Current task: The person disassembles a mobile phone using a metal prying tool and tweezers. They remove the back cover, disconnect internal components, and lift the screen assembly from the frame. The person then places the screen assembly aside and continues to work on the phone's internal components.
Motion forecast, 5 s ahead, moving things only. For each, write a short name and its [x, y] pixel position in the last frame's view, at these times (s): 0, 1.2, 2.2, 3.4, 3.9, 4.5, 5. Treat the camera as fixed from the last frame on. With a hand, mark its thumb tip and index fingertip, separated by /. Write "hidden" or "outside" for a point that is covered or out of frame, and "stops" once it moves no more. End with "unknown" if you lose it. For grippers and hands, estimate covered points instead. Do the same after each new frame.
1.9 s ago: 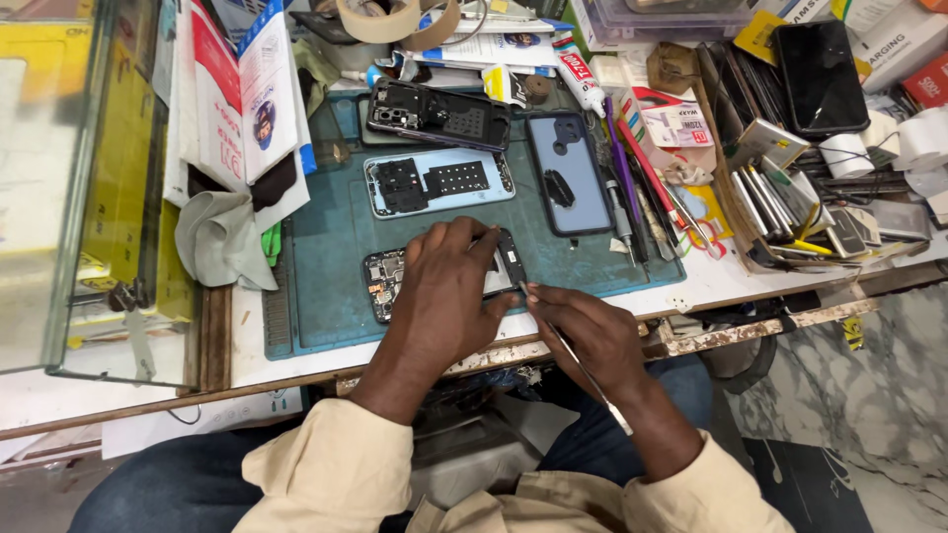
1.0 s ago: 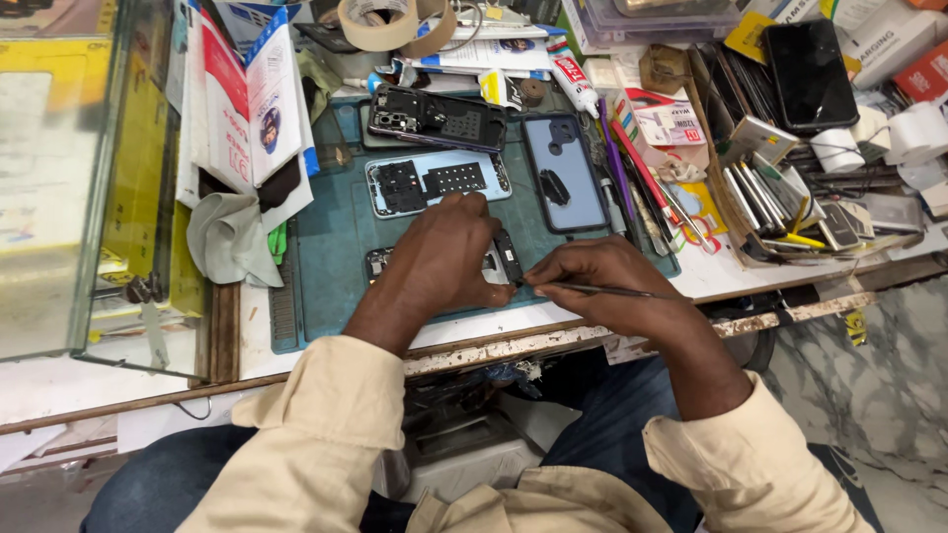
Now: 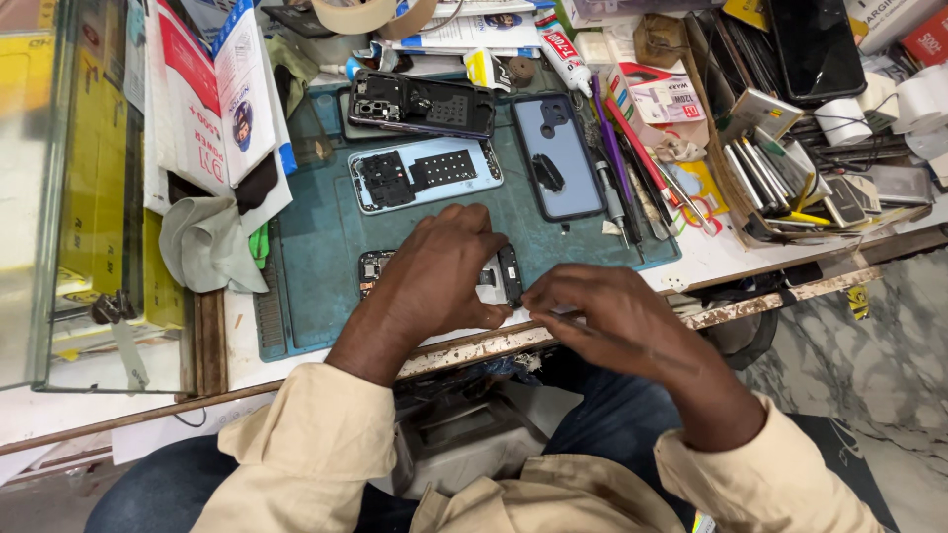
opened phone frame: [440, 280] [353, 260] [264, 310] [449, 194] [541, 219] [604, 186] [616, 149]
thin metal prying tool: [610, 338] [564, 432] [425, 429] [599, 257] [731, 246] [706, 102] [645, 39]
small black phone cover piece: [510, 274] [510, 274] [510, 274] [516, 222] [589, 197] [527, 100] [480, 98]
left hand: [496, 320]/[499, 245] [462, 320]/[461, 197] [347, 343]/[352, 255] [525, 231]/[516, 152] [618, 254]/[603, 172] [635, 229]/[622, 138] [628, 200]/[609, 104]
right hand: [539, 322]/[539, 309] [497, 323]/[506, 330] [386, 345]/[383, 347] [549, 199]/[551, 176] [680, 182]/[686, 164] [630, 50]/[620, 51] [572, 18]/[564, 31]

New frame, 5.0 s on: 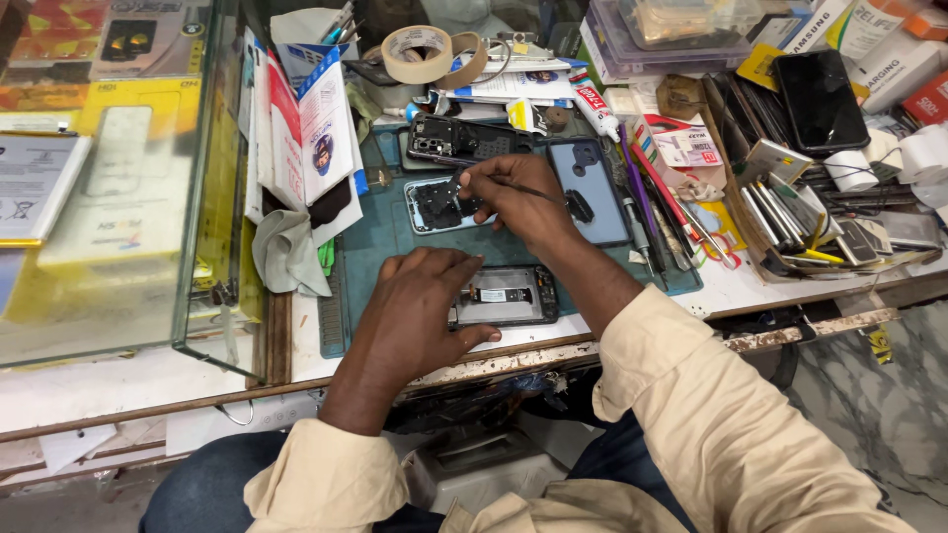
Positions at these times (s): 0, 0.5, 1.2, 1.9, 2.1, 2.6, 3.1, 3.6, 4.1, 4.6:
opened phone frame: [481, 298] [524, 302] [468, 360] [427, 378] [403, 384] [363, 400] [346, 403] [335, 410] [323, 413] [320, 406]
thin metal prying tool: [530, 194] [673, 229] [566, 383] [511, 433] [479, 456] [396, 488] [351, 484] [499, 352] [469, 368] [351, 424]
small black phone cover piece: [450, 194] [375, 247] stops
left hand: [490, 342]/[477, 261] [537, 346]/[520, 256] [481, 404]/[467, 326] [440, 425]/[426, 344] [418, 432]/[403, 348] [376, 445]/[363, 365] [362, 453]/[348, 369] [347, 458]/[337, 367] [338, 459]/[324, 368] [328, 456]/[309, 367]
right hand: [466, 179]/[465, 184] [587, 193]/[578, 209] [533, 350]/[537, 338] [490, 369]/[498, 355] [479, 380]/[478, 355] [437, 388]/[433, 370] [418, 385]/[420, 373] [524, 324]/[552, 348] [522, 326]/[546, 307] [387, 382]/[399, 350]

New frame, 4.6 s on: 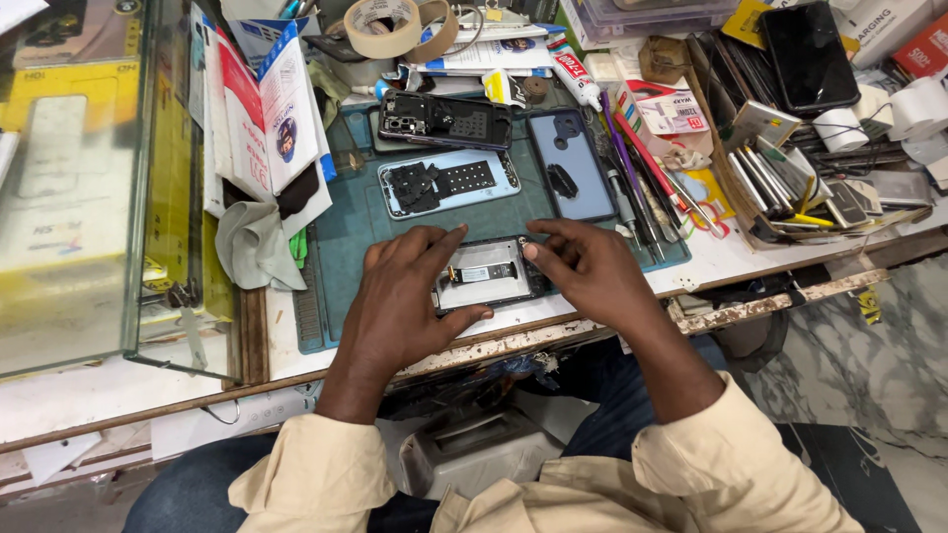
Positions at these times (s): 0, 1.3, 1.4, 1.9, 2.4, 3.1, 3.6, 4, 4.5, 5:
opened phone frame: [465, 275] [457, 266] [456, 264] [444, 269] [431, 268] [414, 272] [382, 255] [396, 259] [400, 251] [409, 247]
black phone screen assembly: hidden hidden hidden hidden [459, 298] [441, 304] [445, 289] [496, 268] [660, 46] outside
left hand: [485, 318]/[462, 229] [478, 305]/[447, 216] [478, 302]/[445, 213] [463, 309]/[432, 222] [454, 309]/[423, 223] [434, 315]/[400, 220] [411, 293]/[352, 195] [422, 304]/[373, 202] [426, 295]/[368, 188] [432, 290]/[381, 182]
right hand: [529, 252]/[531, 225] [542, 235]/[530, 209] [532, 279]/[534, 205] [505, 305]/[525, 202] [496, 298]/[516, 214] [486, 331]/[506, 203] [505, 320]/[532, 200] [559, 299]/[598, 180] [719, 85]/[789, 14] outside

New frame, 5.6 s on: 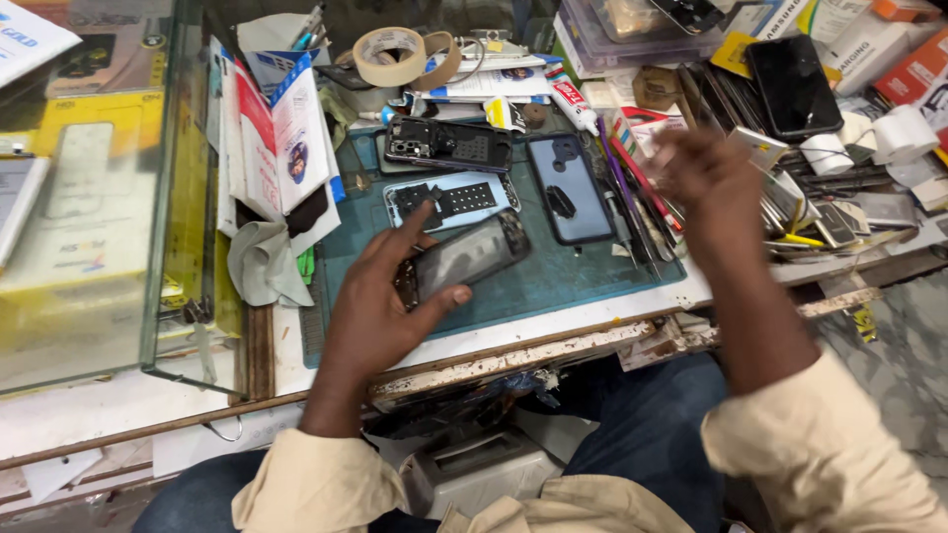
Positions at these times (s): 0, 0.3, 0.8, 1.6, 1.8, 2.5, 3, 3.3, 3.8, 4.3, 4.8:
opened phone frame: [452, 261] [436, 273] [441, 268] [450, 276] [445, 271] [465, 263] [465, 270] stops
white and green GOLD packet: [24, 44] [24, 44] [24, 44] [24, 44] [24, 44] [24, 44] [24, 44] [24, 44] [24, 44] [24, 44] outside
left hand: [465, 299]/[424, 204] [431, 270]/[444, 258] [410, 235]/[446, 266] [424, 239]/[453, 272] [417, 233]/[450, 274] [365, 208]/[411, 247] [425, 253]/[396, 232] [401, 242]/[387, 231] [392, 237]/[373, 222] outside [23, 101]/outside
right hand: [661, 157]/[667, 141] [562, 259]/[554, 243] [523, 253]/[519, 219] [520, 243]/[520, 240] [537, 235]/[542, 239] [538, 255]/[535, 249] [534, 285]/[538, 279] [533, 282]/[539, 272] [438, 224]/[451, 212] [59, 159]/[41, 154] [220, 203]/[210, 194]

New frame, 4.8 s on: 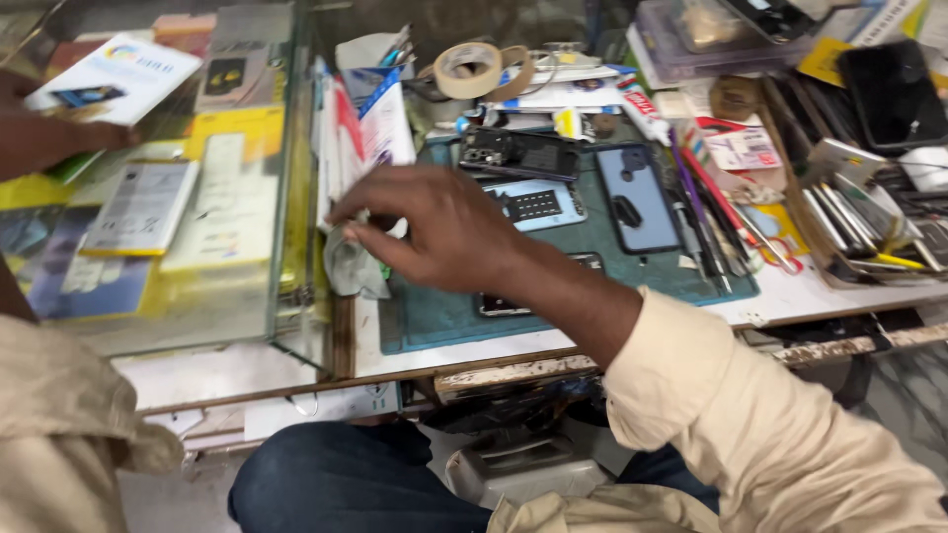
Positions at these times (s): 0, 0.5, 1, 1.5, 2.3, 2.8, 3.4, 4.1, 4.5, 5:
white and green GOLD packet: [92, 96] [289, 79] [428, 67] [512, 39] [530, 89] stops
left hand: [181, 130]/[108, 101] [285, 27]/outside [439, 99]/[369, 82] [507, 78]/[476, 16] [599, 225]/[608, 168] [552, 342]/[552, 279] [562, 322]/[534, 231] [542, 293]/[524, 248] [544, 308]/[529, 263] [559, 307]/[540, 262]
right hand: [348, 233]/[338, 224] [637, 272]/[633, 261] [646, 290]/[648, 280] [648, 287]/[649, 276] [684, 287]/[680, 270] [715, 286]/[713, 266] [716, 262]/[709, 256] [783, 229]/[780, 218] [727, 252]/[729, 236] [775, 239]/[771, 228]

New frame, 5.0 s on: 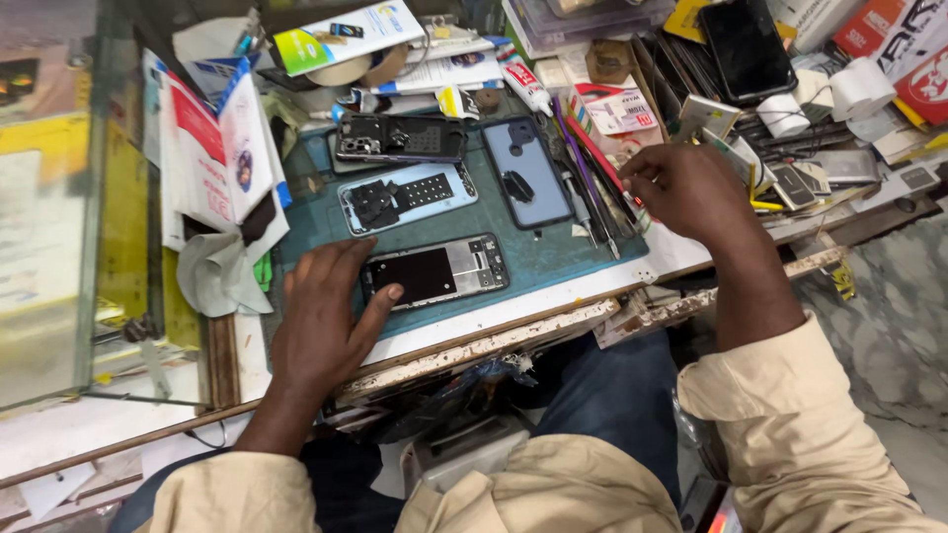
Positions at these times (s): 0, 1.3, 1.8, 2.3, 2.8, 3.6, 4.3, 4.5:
opened phone frame: [436, 272] [436, 272] [436, 272] [426, 279] [422, 284] stops
flat steel blade: [636, 193] [636, 193] [683, 182] [593, 251] [495, 307] [506, 298] [473, 305] [478, 301]
left hand: [397, 289]/[372, 240] [395, 294]/[368, 248] [386, 295]/[363, 250] [402, 324]/[370, 251] [401, 326]/[369, 254] stops
right hand: [632, 184]/[628, 173] [649, 212]/[654, 194] [686, 209]/[673, 173] [560, 256]/[557, 247] [485, 308]/[475, 295] [487, 302]/[480, 291] [467, 313]/[465, 293] [469, 310]/[466, 292]

